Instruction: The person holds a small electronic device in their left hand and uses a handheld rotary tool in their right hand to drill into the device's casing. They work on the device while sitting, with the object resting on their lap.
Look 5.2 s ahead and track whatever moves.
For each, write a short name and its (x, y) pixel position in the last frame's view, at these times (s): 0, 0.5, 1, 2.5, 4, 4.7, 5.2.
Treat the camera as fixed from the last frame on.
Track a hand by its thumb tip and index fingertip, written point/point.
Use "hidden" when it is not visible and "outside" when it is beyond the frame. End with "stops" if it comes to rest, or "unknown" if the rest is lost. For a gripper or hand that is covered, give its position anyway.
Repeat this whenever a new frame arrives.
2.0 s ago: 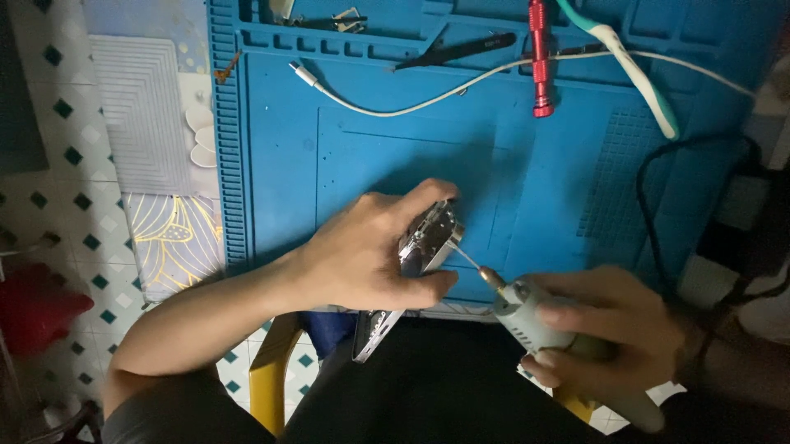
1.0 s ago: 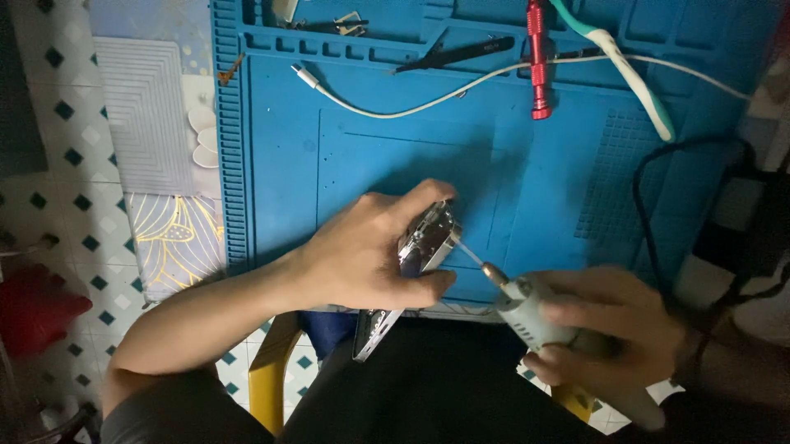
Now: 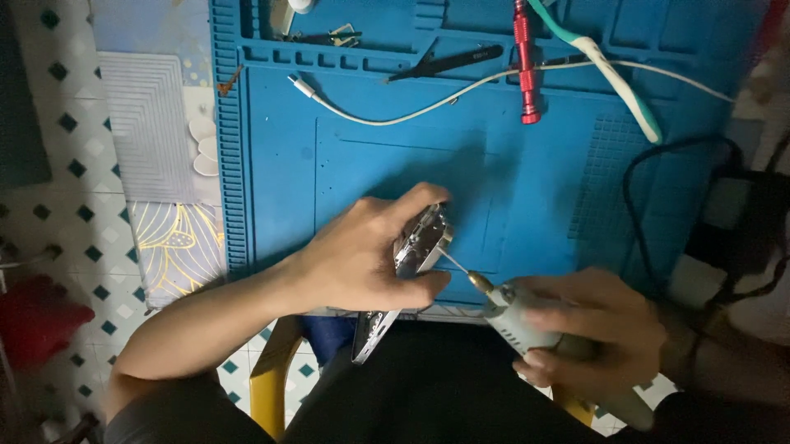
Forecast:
black phone with silver frame: (400, 275) (400, 276) (401, 279) (424, 256) (423, 253) stops
gray corded rotary tool: (559, 348) (562, 347) (565, 345) (684, 310) (650, 314) (648, 314) (669, 319)
left hand: (445, 281)/(452, 220) (445, 283)/(454, 218) (446, 284)/(454, 222) (407, 249)/(409, 268) (408, 247)/(401, 265) (406, 248)/(398, 266) (409, 248)/(408, 258)
right hand: (522, 362)/(535, 355) (522, 363)/(538, 353) (536, 360)/(534, 311) (618, 336)/(608, 277) (586, 340)/(591, 285) (587, 344)/(592, 287) (618, 361)/(612, 292)

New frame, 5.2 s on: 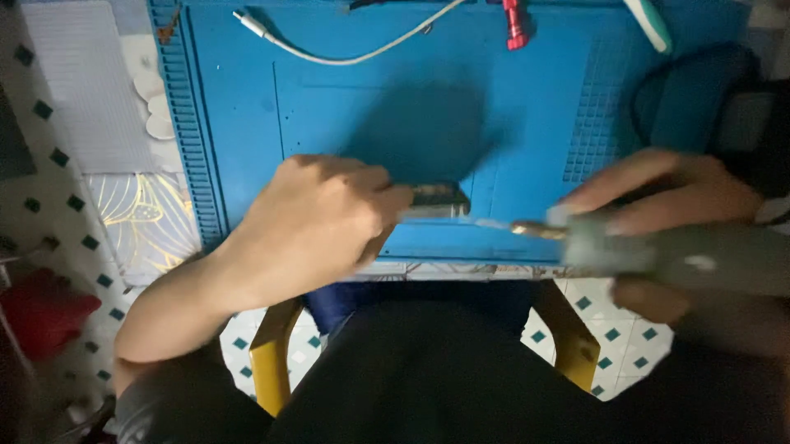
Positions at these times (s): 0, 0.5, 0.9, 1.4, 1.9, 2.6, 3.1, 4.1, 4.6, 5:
black phone with silver frame: (397, 201) (413, 224) (431, 220) (440, 190) (442, 191) (444, 189) stops
gray corded rotary tool: (671, 253) (613, 321) (572, 326) (571, 335) (579, 327) (584, 316) (597, 300) (590, 303) (592, 298) (584, 307)
left hand: (384, 201)/(383, 213) (437, 229)/(471, 185) (472, 247)/(511, 172) (469, 223)/(505, 156) (470, 221)/(504, 159) (470, 220)/(504, 160) (474, 215)/(506, 157) stops
right hand: (615, 304)/(606, 229) (589, 317)/(607, 275) (557, 314)/(567, 281) (554, 341)/(543, 286) (554, 340)/(571, 285) (550, 318)/(570, 286) (580, 314)/(587, 251) (571, 304)/(576, 253) (575, 303)/(577, 246) (550, 318)/(573, 260)

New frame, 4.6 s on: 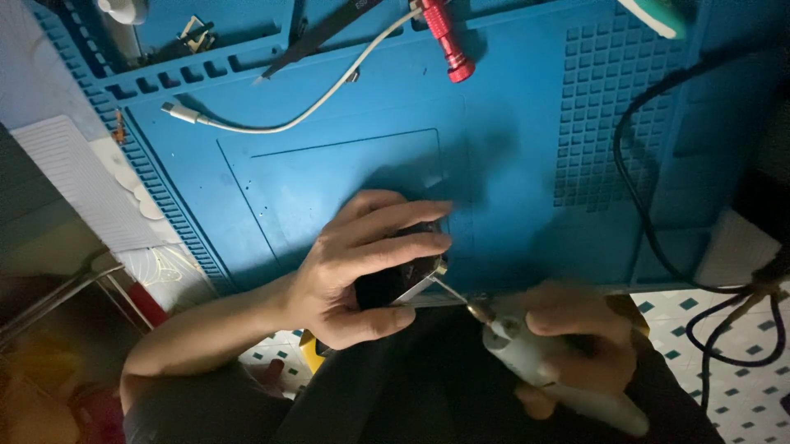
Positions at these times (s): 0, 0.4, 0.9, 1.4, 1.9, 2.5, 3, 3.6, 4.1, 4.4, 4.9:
right hand: (547, 368)/(542, 317) (531, 370)/(545, 321) (538, 379)/(543, 319) (543, 364)/(541, 318) (538, 379)/(536, 322) (544, 370)/(542, 312) (539, 369)/(511, 332) (540, 385)/(544, 311) (535, 389)/(544, 323) (551, 372)/(542, 311) (545, 382)/(537, 319)

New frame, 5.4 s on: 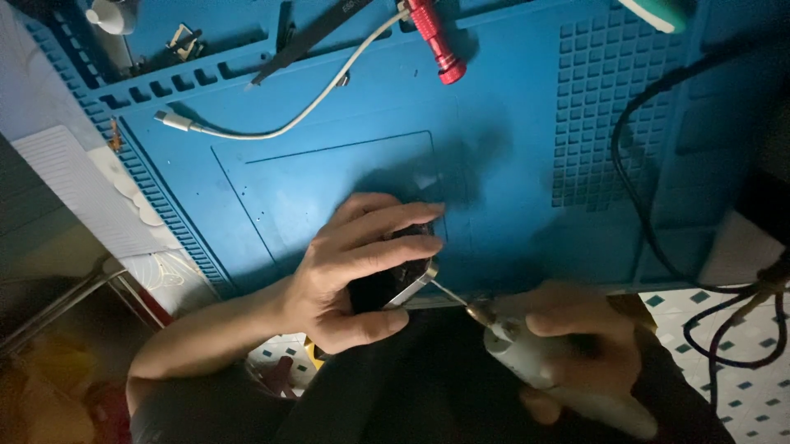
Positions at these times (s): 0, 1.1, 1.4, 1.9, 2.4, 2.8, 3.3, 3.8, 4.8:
right hand: (548, 364)/(524, 354) (535, 382)/(547, 324) (532, 385)/(548, 332) (538, 375)/(541, 318) (535, 381)/(541, 307) (545, 370)/(541, 311) (539, 377)/(541, 316) (534, 393)/(540, 319) (539, 361)/(543, 315)

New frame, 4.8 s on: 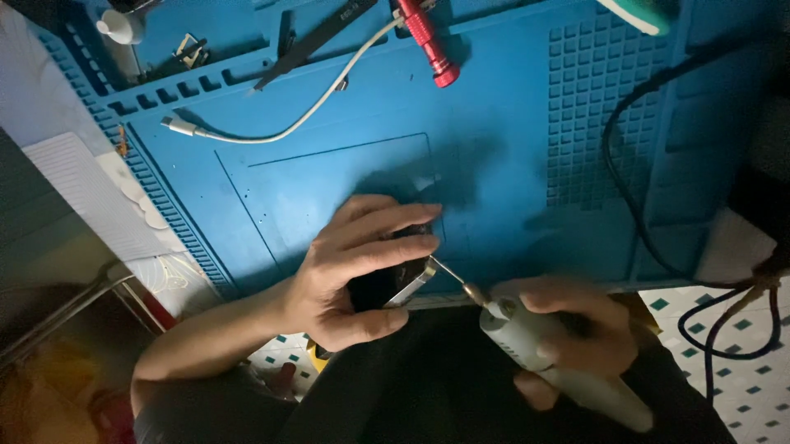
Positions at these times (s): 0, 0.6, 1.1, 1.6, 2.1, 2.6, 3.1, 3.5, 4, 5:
black phone with silver frame: (368, 292) (369, 292) (368, 292) (368, 292) (368, 291) (355, 307) (359, 301) stops
left hand: (404, 316)/(432, 243) (405, 316)/(432, 243) (404, 315)/(431, 242) (405, 315)/(433, 243) (403, 317)/(432, 243) (397, 334)/(423, 257) (397, 327)/(426, 252) stops
right hand: (540, 361)/(543, 314) (521, 383)/(541, 349) (531, 382)/(531, 313) (552, 370)/(530, 315) (541, 372)/(534, 312) (541, 344)/(534, 306) (538, 366)/(532, 317) (529, 363)/(534, 306) (526, 368)/(526, 317) (534, 356)/(525, 314)

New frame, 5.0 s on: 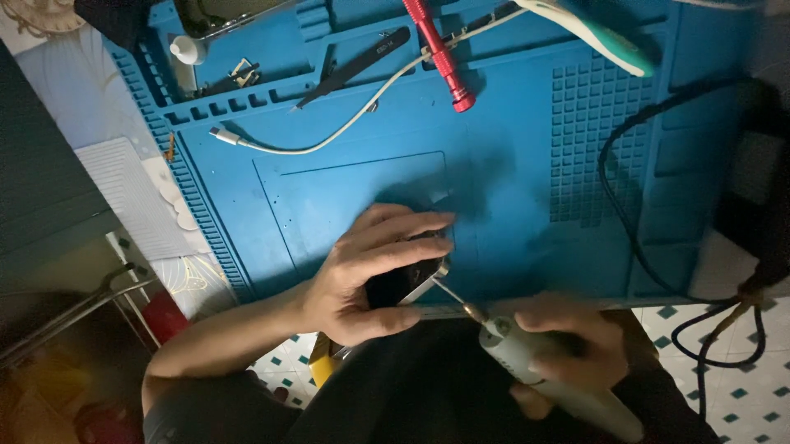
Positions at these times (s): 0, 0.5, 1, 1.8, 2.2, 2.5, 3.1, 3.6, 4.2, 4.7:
black phone with silver frame: (383, 290) (383, 288) (384, 289) (383, 289) (382, 289) (382, 289) (382, 289) (380, 300) (360, 302) (362, 318)
gray corded rotary tool: (554, 375) (558, 376) (558, 377) (561, 379) (555, 376) (556, 376) (554, 375) (556, 377) (569, 345) (591, 340)
left hand: (418, 317)/(445, 248) (417, 316)/(443, 248) (416, 316)/(444, 247) (415, 316)/(442, 247) (416, 315)/(443, 247) (417, 316)/(444, 247) (416, 316)/(444, 248) (419, 325)/(445, 257) (401, 318)/(418, 251) (406, 337)/(422, 259)
right hand: (538, 364)/(529, 321) (524, 378)/(543, 343) (541, 368)/(536, 318) (544, 363)/(539, 324) (540, 363)/(536, 321) (534, 367)/(536, 321) (532, 371)/(537, 330) (518, 381)/(538, 357) (554, 340)/(556, 300) (545, 360)/(582, 288)

